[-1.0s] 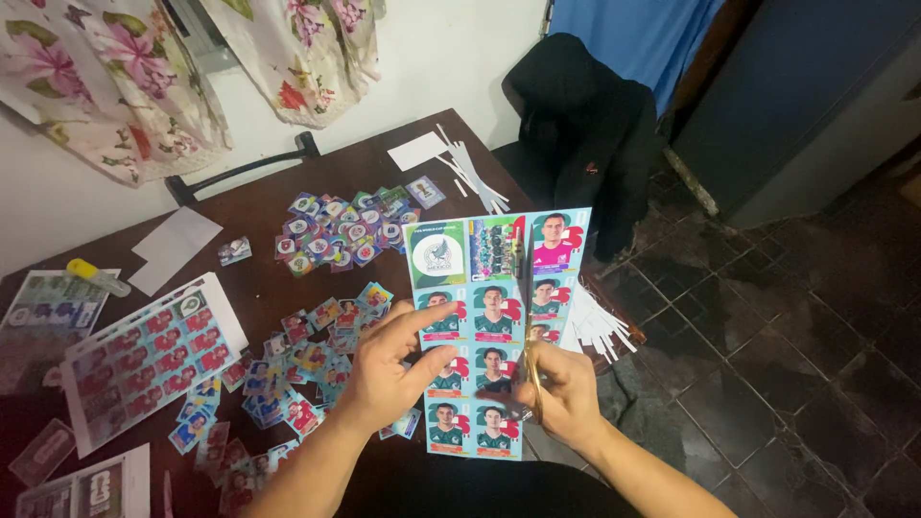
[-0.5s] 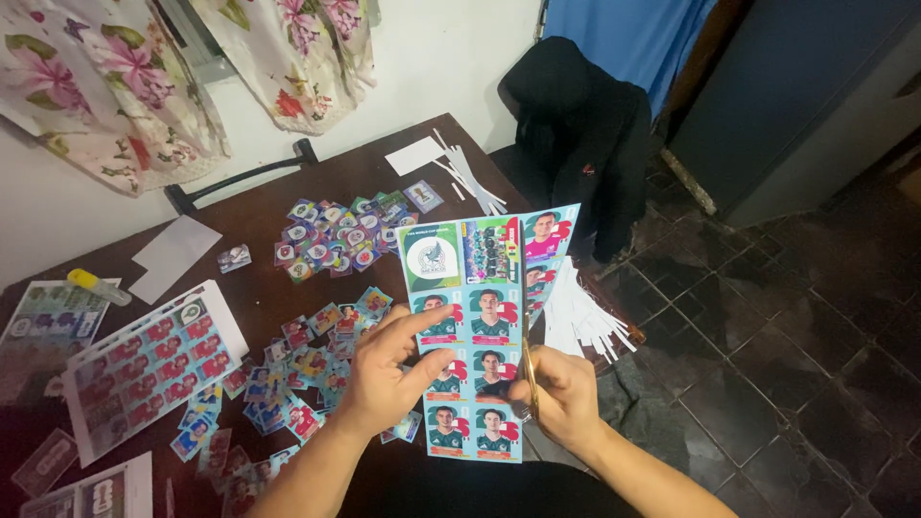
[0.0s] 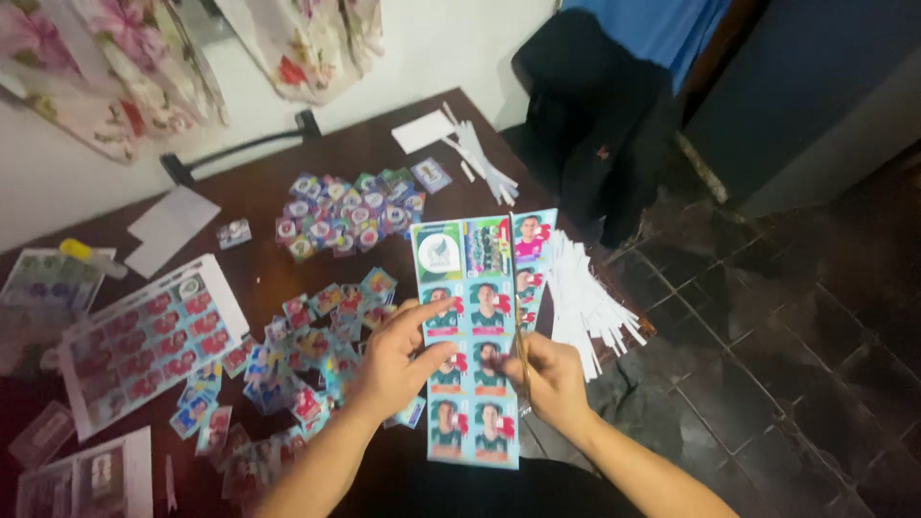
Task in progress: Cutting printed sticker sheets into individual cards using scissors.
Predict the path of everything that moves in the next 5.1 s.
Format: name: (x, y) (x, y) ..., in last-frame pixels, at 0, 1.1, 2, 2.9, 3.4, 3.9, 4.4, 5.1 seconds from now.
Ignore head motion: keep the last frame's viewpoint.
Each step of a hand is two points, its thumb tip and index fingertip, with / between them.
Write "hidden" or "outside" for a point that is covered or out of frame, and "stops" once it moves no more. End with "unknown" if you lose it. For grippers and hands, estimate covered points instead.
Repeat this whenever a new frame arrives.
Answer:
gold-handled scissors: (521, 342) (521, 355) (541, 340) (542, 342) (536, 339) (536, 336) (536, 336) (535, 347)
sticker sheet with Mexico crest: (468, 340) (447, 143) (520, 143) (512, 138) (510, 147) (517, 191) (516, 194) (510, 234)
sticker strip with pink-shirted player: (530, 276) (483, 333) (483, 333) (483, 333) hidden hidden hidden hidden
left hand: (452, 349)/(453, 303) (435, 240)/(425, 201) (484, 253)/(484, 204) (479, 251)/(477, 201) (476, 225)/(476, 167) (484, 271)/(481, 201) (485, 274)/(480, 205) (472, 243)/(467, 188)
right hand: (504, 360)/(508, 370) (521, 396)/(525, 396) (538, 386)/(536, 379) (527, 383)/(538, 382) (527, 396)/(539, 387) (528, 397)/(532, 383) (520, 392)/(533, 387) (529, 415)/(541, 392)

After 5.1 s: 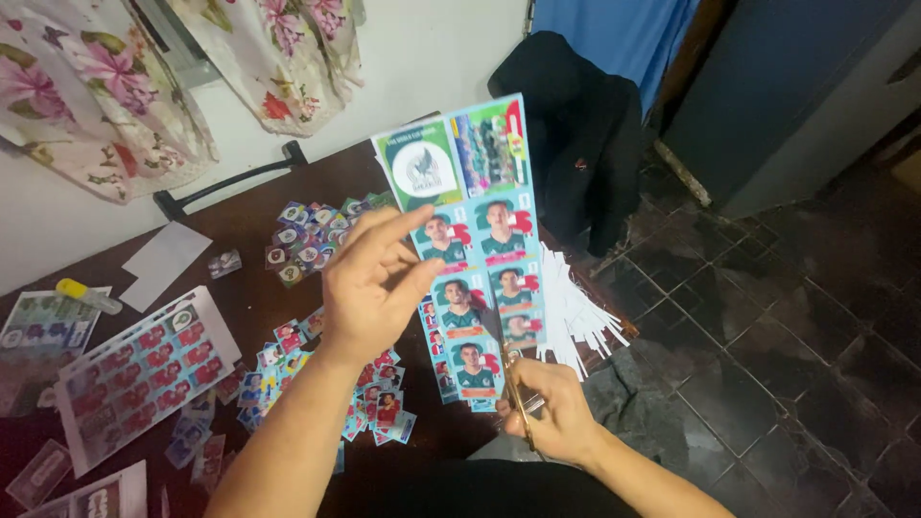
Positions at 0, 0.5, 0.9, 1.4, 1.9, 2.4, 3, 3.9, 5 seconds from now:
gold-handled scissors: (508, 360) (513, 356) (514, 355) (513, 355) (515, 346) (517, 344) (514, 346) (476, 352) (575, 314)
sticker sheet with Mexico crest: (469, 252) (487, 280) (488, 277) (486, 310) (479, 343) (480, 344) (478, 340) (457, 356) (460, 351)
sticker strip with team photo: hidden hidden hidden hidden (534, 299) (533, 297) (527, 286) (479, 333) hidden
left hand: (435, 263)/(424, 212) (456, 294)/(452, 246) (454, 292)/(448, 243) (457, 283)/(453, 232) (464, 304)/(465, 258) (468, 307)/(467, 258) (463, 303)/(463, 255) (456, 399)/(433, 357) (524, 393)/(523, 359)
right hand: (504, 425)/(520, 404) (499, 408)/(515, 395) (499, 400)/(517, 395) (514, 411)/(515, 390) (512, 404)/(524, 381) (511, 400)/(526, 388) (497, 393)/(515, 381) (465, 359)/(470, 374) (568, 347)/(573, 357)

